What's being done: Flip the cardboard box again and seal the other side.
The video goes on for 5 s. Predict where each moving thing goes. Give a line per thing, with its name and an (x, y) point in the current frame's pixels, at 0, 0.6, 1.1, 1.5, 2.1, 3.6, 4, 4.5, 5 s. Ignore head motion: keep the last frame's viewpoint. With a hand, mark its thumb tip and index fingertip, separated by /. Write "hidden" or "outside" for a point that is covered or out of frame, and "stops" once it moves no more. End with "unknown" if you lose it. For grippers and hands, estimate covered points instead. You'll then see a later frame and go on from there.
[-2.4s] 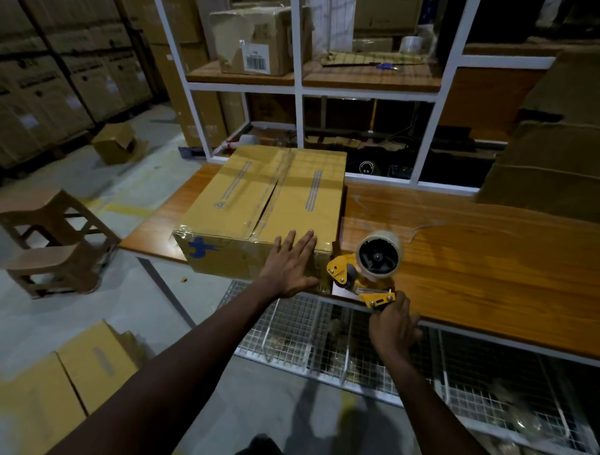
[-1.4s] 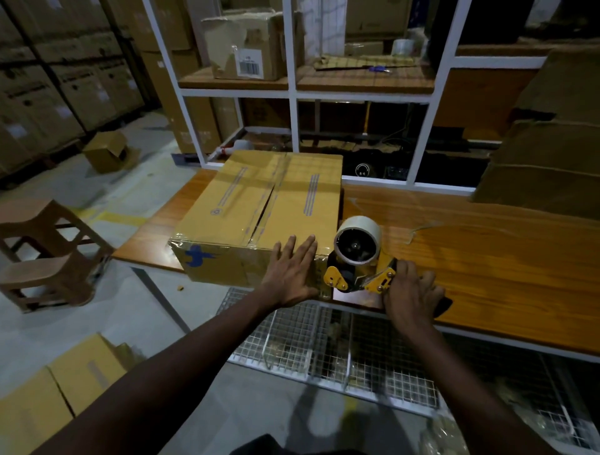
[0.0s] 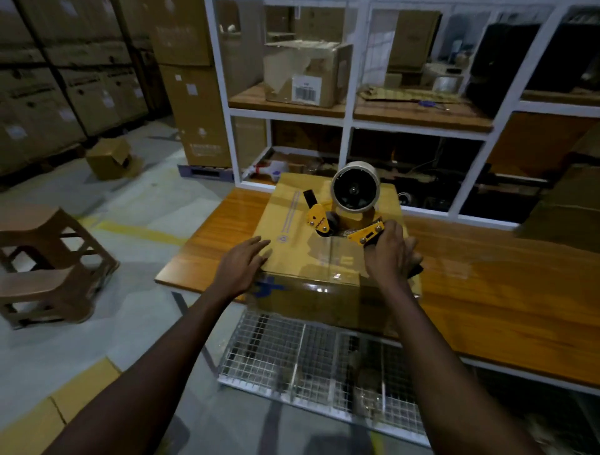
cardboard box with blue logo: (333, 253) (329, 244) (329, 244) (329, 244) (329, 244) (329, 244) (329, 244) (333, 241) (334, 255)
yellow tape dispenser gun: (354, 216) (302, 218) (298, 224) (309, 226) (361, 218) (505, 244) (520, 246) (511, 244) (487, 225)
left hand: (262, 253)/(267, 243) (238, 284)/(250, 262) (253, 278)/(270, 266) (253, 289)/(280, 269) (296, 296)/(331, 275) (406, 301)/(435, 285) (434, 305)/(420, 287) (409, 293)/(419, 275) (420, 320)/(406, 280)
right hand: (373, 240)/(381, 228) (318, 240)/(326, 232) (318, 242)/(327, 233) (331, 247)/(340, 235) (378, 247)/(389, 239) (516, 274)/(534, 269) (534, 277)/(549, 271) (524, 273)/(538, 267) (499, 255)/(510, 246)

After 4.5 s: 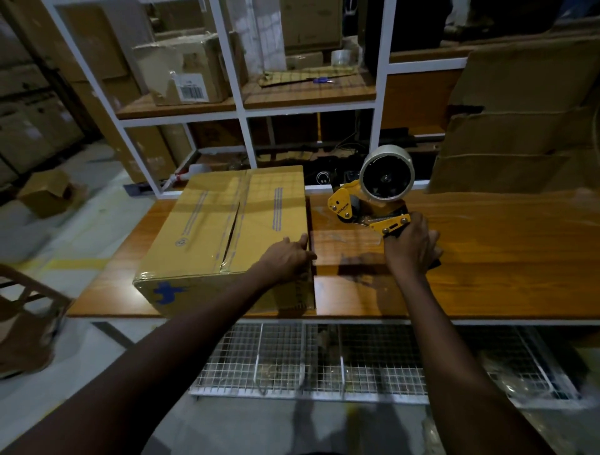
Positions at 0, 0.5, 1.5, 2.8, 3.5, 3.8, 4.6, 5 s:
cardboard box with blue logo: (232, 236) (225, 251) (185, 241) (223, 248) (226, 241) stops
yellow tape dispenser gun: (381, 205) (353, 192) (236, 189) (256, 206) (200, 212) (199, 208) (186, 209) (182, 210)
left hand: (305, 272)/(316, 251) (304, 297)/(294, 261) (140, 274)/(112, 254) (208, 305)/(213, 279) (159, 293)/(153, 260) (113, 269)/(118, 242) (115, 261)/(133, 260) (140, 256)/(145, 256)
right hand: (394, 231)/(406, 222) (367, 219)/(377, 208) (254, 209)/(263, 202) (276, 222)/(283, 206) (216, 237)/(231, 217) (216, 232)/(229, 213) (202, 232)/(215, 212) (201, 232)/(213, 210)

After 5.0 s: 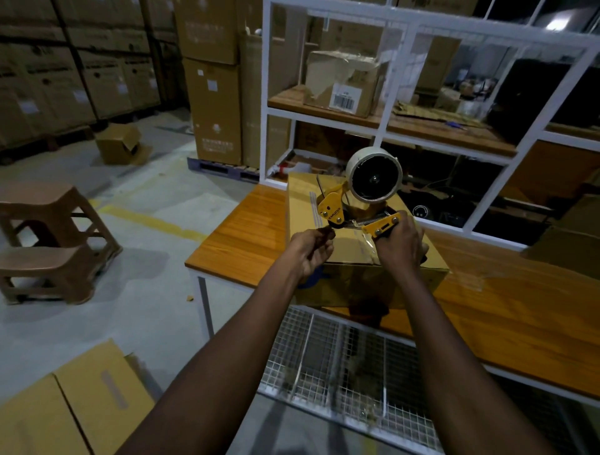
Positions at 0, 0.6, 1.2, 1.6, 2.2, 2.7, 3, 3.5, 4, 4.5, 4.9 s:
cardboard box with blue logo: (357, 242) (357, 242) (357, 242) (357, 242) (358, 238) (358, 237) (361, 236) (371, 237) (371, 239) (379, 240) (372, 237)
yellow tape dispenser gun: (367, 206) (338, 229) (335, 243) (335, 243) (333, 245) (362, 250) (376, 252) (392, 251) (426, 252) (455, 258) (457, 258)
left hand: (323, 235)/(332, 237) (281, 251)/(285, 259) (286, 256)/(288, 271) (281, 275)/(278, 267) (302, 283)/(290, 256) (295, 278)/(292, 260) (307, 282)/(298, 259) (337, 288)/(310, 257) (402, 281)/(374, 253) (417, 286)/(384, 253) (434, 289)/(415, 256)
right hand: (381, 231)/(395, 215) (363, 247)/(369, 232) (363, 260)/(365, 237) (363, 259)/(365, 236) (362, 261)/(366, 239) (396, 264)/(397, 243) (411, 268)/(413, 245) (428, 263)/(425, 244) (463, 267)/(460, 247) (488, 276)/(487, 256) (488, 278)/(489, 257)

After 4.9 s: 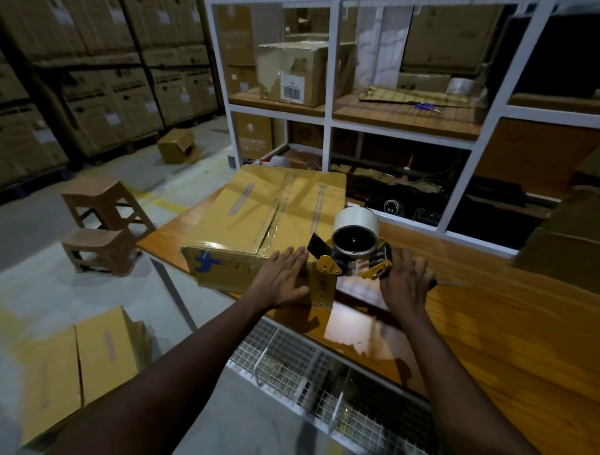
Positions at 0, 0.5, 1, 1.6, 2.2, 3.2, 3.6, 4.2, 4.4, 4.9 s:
cardboard box with blue logo: (269, 228) (276, 229) (276, 228) (276, 227) (269, 227) (263, 228) (261, 227) (242, 223) stops
yellow tape dispenser gun: (355, 255) (389, 274) (399, 286) (381, 284) (371, 289) (399, 298) (371, 235) (275, 195) (261, 195) (259, 197)
left hand: (310, 284)/(306, 249) (309, 285)/(306, 249) (310, 284)/(306, 248) (310, 285)/(309, 250) (316, 288)/(311, 251) (315, 276)/(311, 248) (277, 256)/(278, 234) (168, 251)/(192, 241) (182, 257)/(196, 239) (193, 255)/(209, 242)
right hand: (388, 280)/(393, 256) (416, 303)/(422, 278) (422, 314)/(429, 294) (415, 312)/(418, 294) (381, 321)/(398, 305) (412, 334)/(426, 324) (383, 266)/(396, 259) (284, 221)/(297, 212) (269, 221)/(281, 212) (264, 222)/(276, 214)

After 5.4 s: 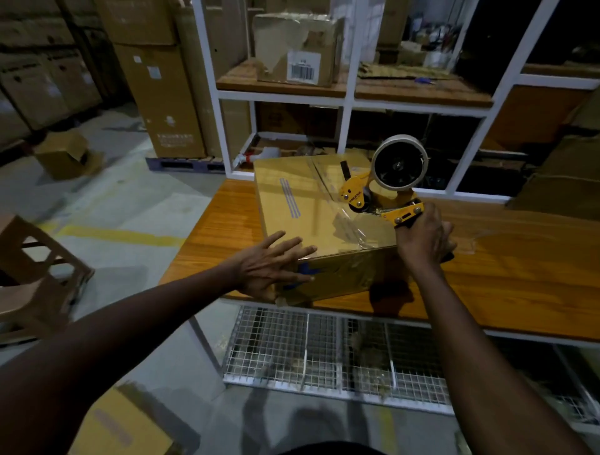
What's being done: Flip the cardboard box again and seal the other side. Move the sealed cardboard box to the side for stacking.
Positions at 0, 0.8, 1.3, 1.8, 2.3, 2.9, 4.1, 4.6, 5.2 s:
cardboard box with blue logo: (333, 225) (339, 220) (349, 218) (359, 215) (364, 217) (362, 218) (360, 219) (353, 217) (343, 218)
yellow tape dispenser gun: (391, 191) (444, 198) (479, 189) (499, 180) (494, 176) (484, 181) (479, 272) (488, 273) (488, 273)
left hand: (286, 295)/(314, 268) (338, 292)/(372, 267) unknown
right hand: (404, 219)/(417, 212) (453, 229)/(470, 221) (484, 219)/(505, 210) (511, 207)/(527, 198) (512, 203)/(527, 191) (501, 207)/(511, 199) (498, 289)/(511, 278) (429, 215)/(437, 198) (371, 231)/(368, 228)

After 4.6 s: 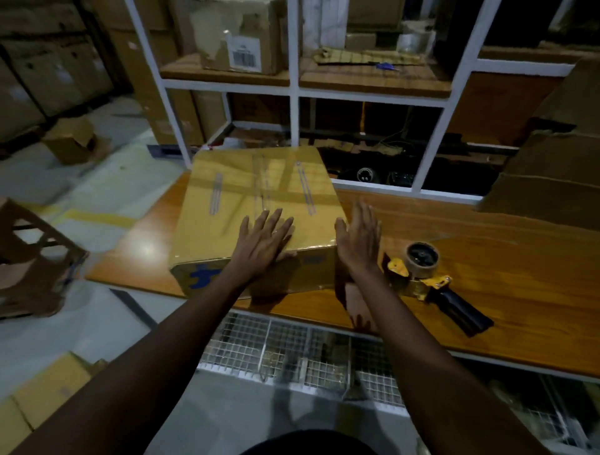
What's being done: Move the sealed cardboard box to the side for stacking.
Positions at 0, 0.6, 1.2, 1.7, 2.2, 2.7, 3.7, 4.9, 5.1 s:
cardboard box with blue logo: (258, 218) (240, 219) (235, 222) (235, 223) (235, 220) (238, 217) (494, 192) outside outside
left hand: (296, 250)/(287, 217) (189, 260)/(195, 239) (180, 256)/(186, 236) (181, 257)/(176, 238) (181, 261)/(164, 242) (208, 279)/(190, 245) (413, 255)/(408, 216) outside outside
right hand: (339, 218)/(352, 199) (273, 233)/(281, 229) (276, 267)/(263, 231) (277, 263)/(265, 229) (301, 256)/(334, 228) (295, 270)/(319, 233) (543, 262)/(593, 223) outside outside

